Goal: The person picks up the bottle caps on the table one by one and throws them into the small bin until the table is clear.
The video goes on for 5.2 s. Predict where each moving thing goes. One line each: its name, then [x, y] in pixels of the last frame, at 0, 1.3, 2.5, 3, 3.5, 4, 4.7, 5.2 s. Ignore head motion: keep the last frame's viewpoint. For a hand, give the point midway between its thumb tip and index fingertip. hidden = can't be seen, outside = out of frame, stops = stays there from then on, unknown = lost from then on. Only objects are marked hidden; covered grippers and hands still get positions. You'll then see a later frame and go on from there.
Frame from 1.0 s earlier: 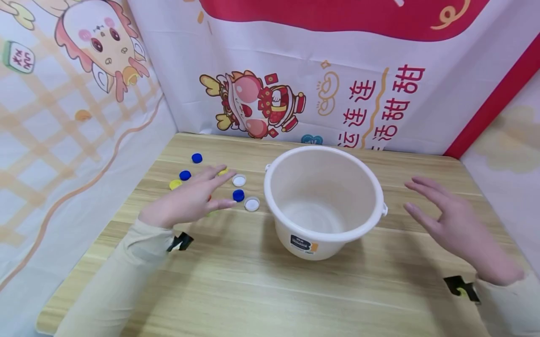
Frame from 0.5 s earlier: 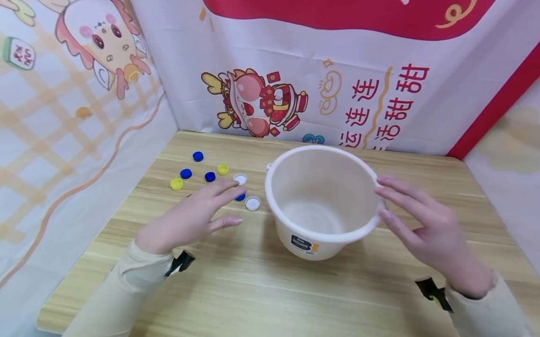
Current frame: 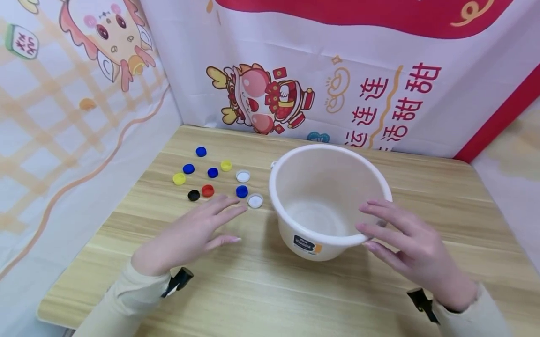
white bottle cap: [256, 201] [256, 201] [257, 200] [253, 197] [241, 170] [277, 155] [329, 155] [336, 159]
left hand: [240, 223] [247, 204] [258, 201] [253, 197] [243, 169] [279, 155] [335, 155] [339, 162]

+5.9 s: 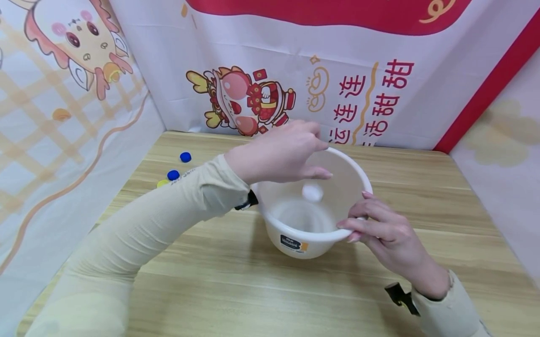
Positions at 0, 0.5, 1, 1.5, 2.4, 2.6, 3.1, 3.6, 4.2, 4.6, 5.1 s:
green bottle cap: [197, 208] [197, 208] [197, 208] [197, 208] [198, 208] [199, 208] [201, 209] [200, 209] [200, 212] [203, 190] [239, 168]
left hand: [324, 164] [291, 155] [232, 165] [203, 198] [199, 212] [197, 215] [197, 214] [196, 214] [201, 215] [206, 191] [242, 172]

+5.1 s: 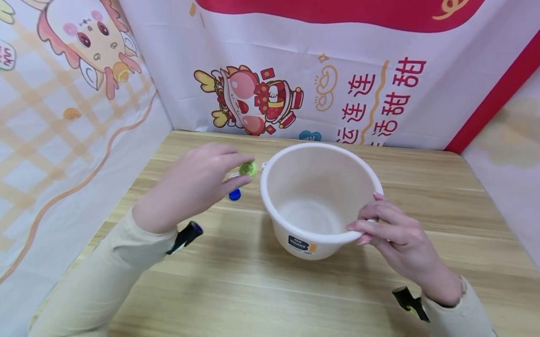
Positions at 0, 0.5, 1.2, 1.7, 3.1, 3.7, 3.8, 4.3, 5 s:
green bottle cap: [248, 168] [297, 160] [300, 222] stops
left hand: [250, 172] [298, 166] [314, 167] [291, 156] [232, 191] [235, 193] stops

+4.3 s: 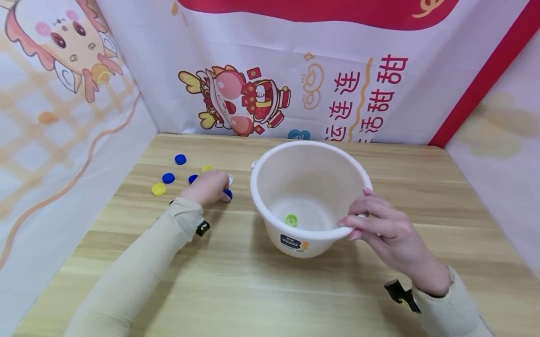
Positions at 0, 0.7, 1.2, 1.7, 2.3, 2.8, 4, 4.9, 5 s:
blue bottle cap: [228, 195] [230, 196] [229, 196] [229, 195] [226, 196] [220, 169] [302, 162] [287, 212] [287, 212]
left hand: [225, 197] [227, 196] [228, 196] [227, 196] [225, 198] [220, 173] [302, 167] [293, 147] [281, 139]

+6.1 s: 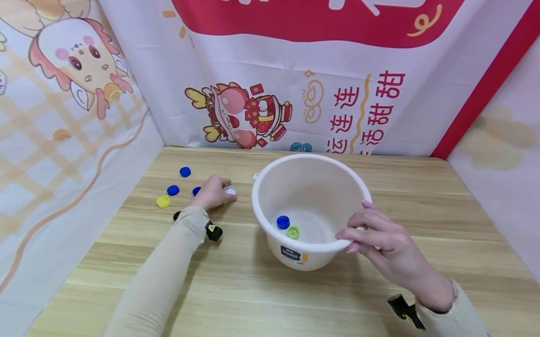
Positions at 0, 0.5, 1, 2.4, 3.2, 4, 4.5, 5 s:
white bottle cap: [229, 192] [229, 193] [227, 183] [254, 182] [286, 174] [290, 170] [299, 236] [299, 236]
left hand: [230, 188] [230, 192] [229, 180] [256, 183] [287, 175] [291, 171] [287, 176] [269, 174]

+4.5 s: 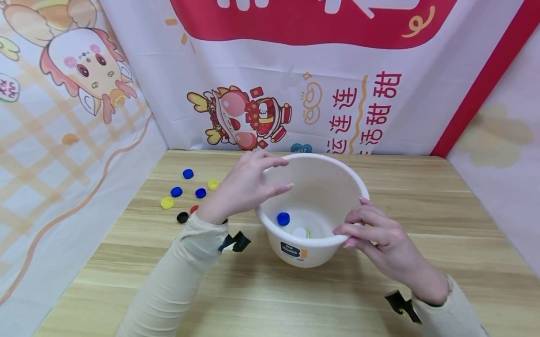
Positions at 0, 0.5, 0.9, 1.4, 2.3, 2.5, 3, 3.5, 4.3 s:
black bottle cap: [182, 217] [182, 217] [182, 217] [182, 217] [183, 215] [182, 215] [183, 214] [176, 209] [192, 194]
left hand: [286, 175] [269, 173] [221, 176] [177, 192] [181, 215] [181, 215] [182, 214] [177, 211] [192, 197]

